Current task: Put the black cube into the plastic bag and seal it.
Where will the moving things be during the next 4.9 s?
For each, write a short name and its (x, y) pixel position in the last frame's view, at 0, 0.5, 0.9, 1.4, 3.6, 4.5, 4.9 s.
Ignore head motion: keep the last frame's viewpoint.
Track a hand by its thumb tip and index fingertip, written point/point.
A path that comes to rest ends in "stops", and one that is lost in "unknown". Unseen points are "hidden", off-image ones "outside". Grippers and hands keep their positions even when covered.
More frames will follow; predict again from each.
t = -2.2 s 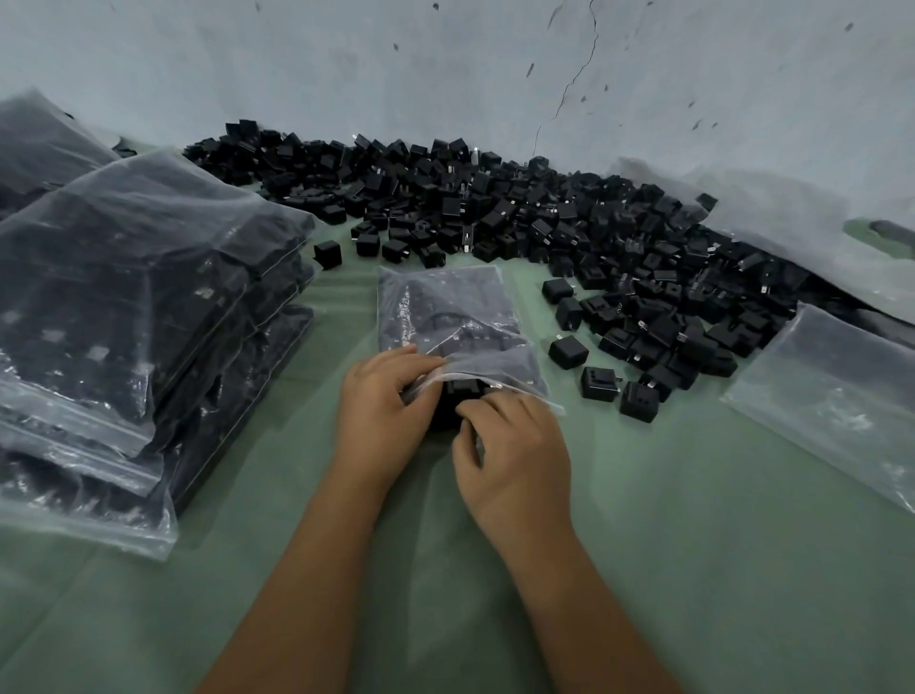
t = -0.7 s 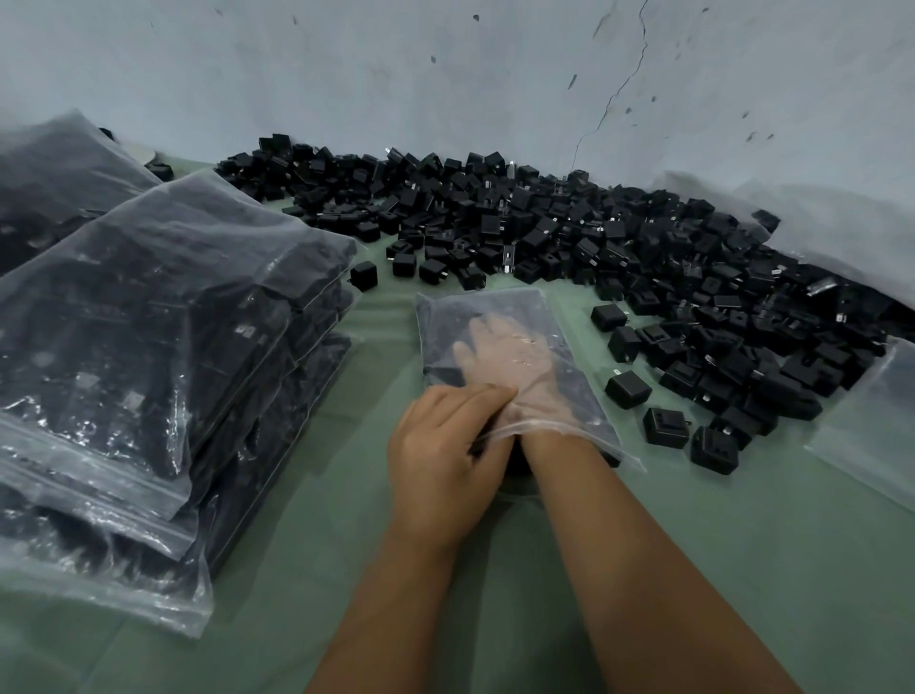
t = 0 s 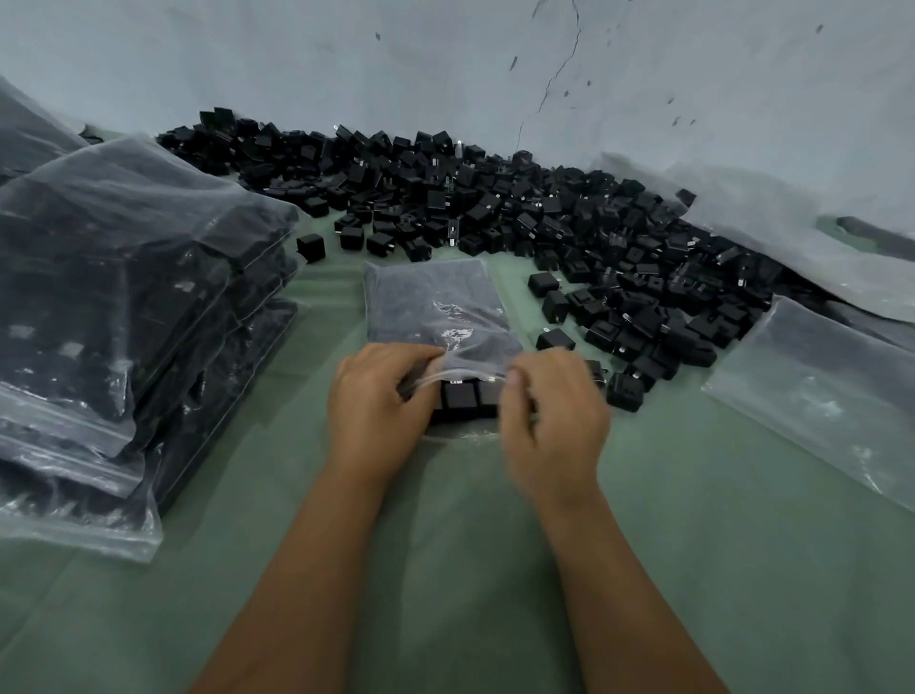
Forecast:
clear zip bag of black cubes: (440, 336) (451, 341) (450, 325) (442, 323) (432, 311) (444, 323) (442, 325)
black cube plug adapter: (595, 373) (585, 376) (576, 380) (469, 381) hidden hidden hidden
left hand: (434, 374)/(437, 348) (460, 411)/(456, 354) (454, 389)/(448, 344) (433, 351)/(445, 336) (428, 355)/(441, 328) (435, 365)/(448, 365) (438, 367)/(452, 360)
right hand: (522, 366)/(511, 377) (596, 395)/(599, 354) (569, 384)/(595, 367) (460, 396)/(488, 386) (433, 321)/(431, 294) (543, 349)/(532, 341) (546, 347)/(570, 359)

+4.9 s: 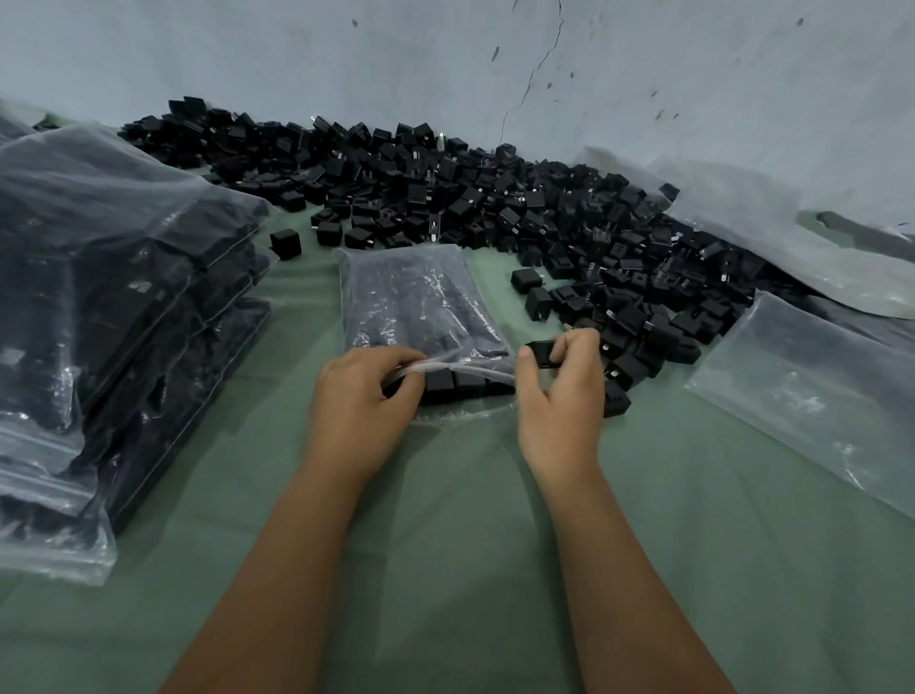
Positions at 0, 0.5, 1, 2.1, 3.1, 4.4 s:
clear zip bag of black cubes: (419, 323) (417, 315) (416, 318) (420, 318) (406, 305) (425, 327)
black cube plug adapter: (543, 353) (448, 390) hidden hidden hidden hidden
black cube plug adapter: (615, 399) (615, 399) (615, 399) (615, 399) (615, 399) (598, 387)
left hand: (415, 367)/(429, 360) (405, 351)/(419, 351) (422, 367)/(426, 354) (405, 364)/(416, 332) (409, 354)/(424, 337) (410, 376)/(420, 359)
right hand: (526, 346)/(550, 358) (432, 410)/(436, 367) (462, 376)/(470, 379) (413, 373)/(417, 370) (394, 285)/(431, 307) (595, 401)/(617, 370)

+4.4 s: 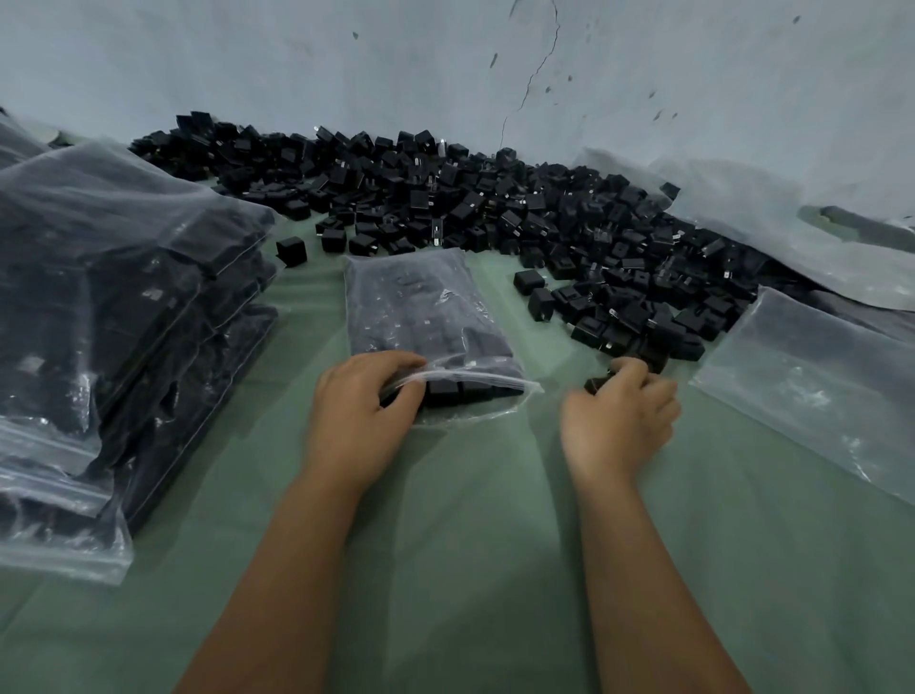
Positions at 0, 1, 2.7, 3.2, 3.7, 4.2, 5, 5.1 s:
clear zip bag of black cubes: (429, 329) (423, 322) (412, 318) (411, 319) (414, 317) (425, 329) stops
black cube plug adapter: (602, 385) (436, 376) hidden hidden hidden hidden hidden hidden
black cube plug adapter: (646, 356) (646, 356) (646, 356) (646, 356) (646, 356) (619, 368) (583, 366) (597, 365)
left hand: (415, 377)/(424, 360) (404, 347)/(424, 342) (416, 349)/(423, 335) (416, 351)/(424, 336) (407, 345)/(418, 337) (407, 350)/(420, 363) stops
right hand: (599, 400)/(620, 368) (436, 397)/(437, 371) unknown

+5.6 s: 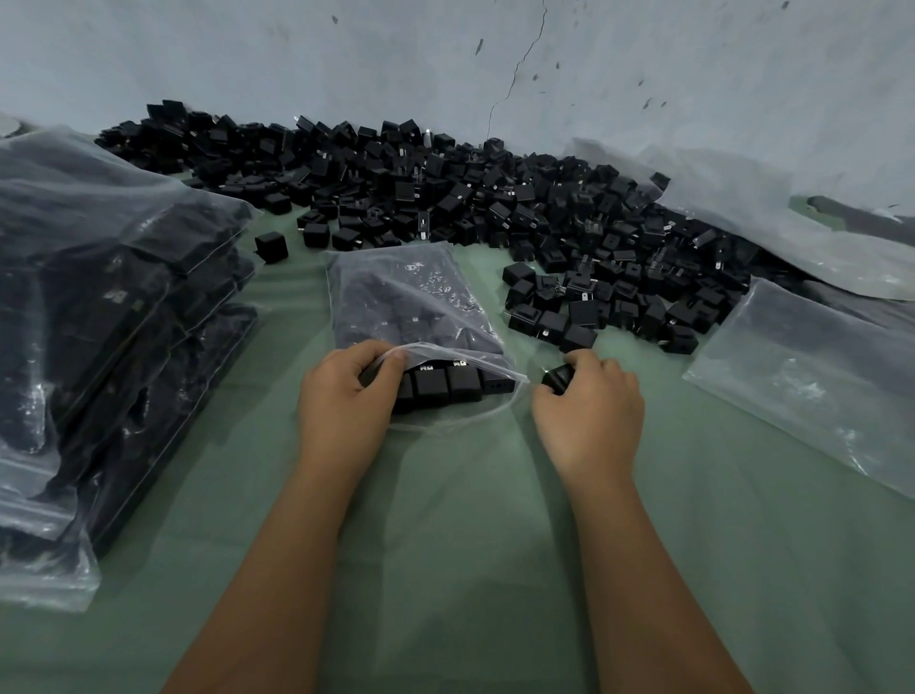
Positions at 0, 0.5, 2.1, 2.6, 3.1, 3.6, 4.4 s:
clear zip bag of black cubes: (413, 325) (413, 317) (401, 314) (394, 315) (396, 315) (411, 325) (405, 320)
black cube plug adapter: (559, 379) (418, 394) hidden hidden hidden hidden hidden
black cube plug adapter: (578, 339) (578, 339) (578, 339) (578, 339) (578, 339) (574, 343) (425, 377)
left hand: (398, 350)/(407, 364) (394, 346)/(408, 346) (409, 354)/(415, 341) (404, 350)/(412, 338) (395, 347)/(405, 337) (395, 347)/(410, 341) (386, 340)/(400, 341)
right hand: (552, 379)/(569, 355) (416, 408)/(423, 385) unknown

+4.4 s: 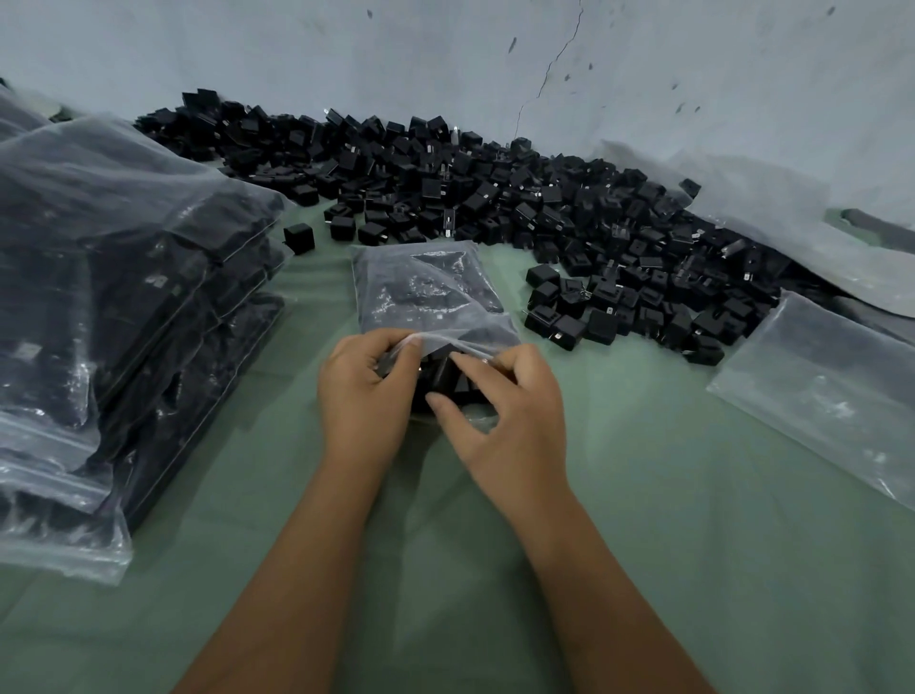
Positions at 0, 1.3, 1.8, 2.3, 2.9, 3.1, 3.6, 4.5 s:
black cube plug adapter: (566, 332) (566, 332) (566, 332) (566, 332) (566, 332) (567, 329) (575, 357) (456, 371)
left hand: (412, 337)/(426, 338) (431, 349)/(435, 338) (429, 347)/(436, 339) (423, 347)/(431, 344) (422, 342)/(432, 342) (421, 343)/(432, 344) (419, 345)/(433, 348) (430, 354)/(435, 334)
right hand: (432, 391)/(456, 350) (428, 302)/(459, 283) unknown

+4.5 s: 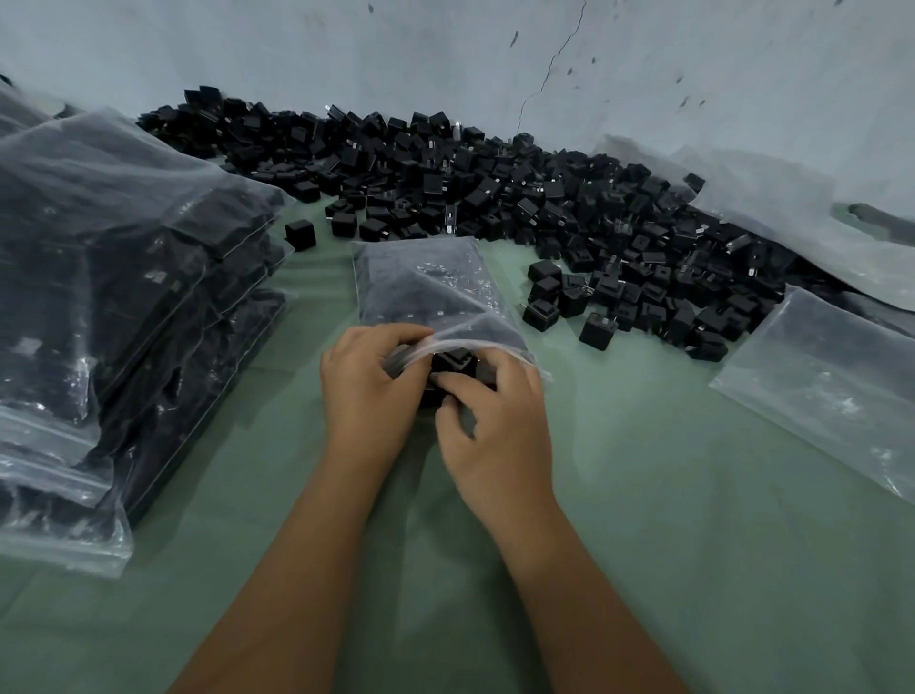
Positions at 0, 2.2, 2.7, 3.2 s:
right hand: (449, 396)/(437, 372) (419, 297)/(456, 282) unknown

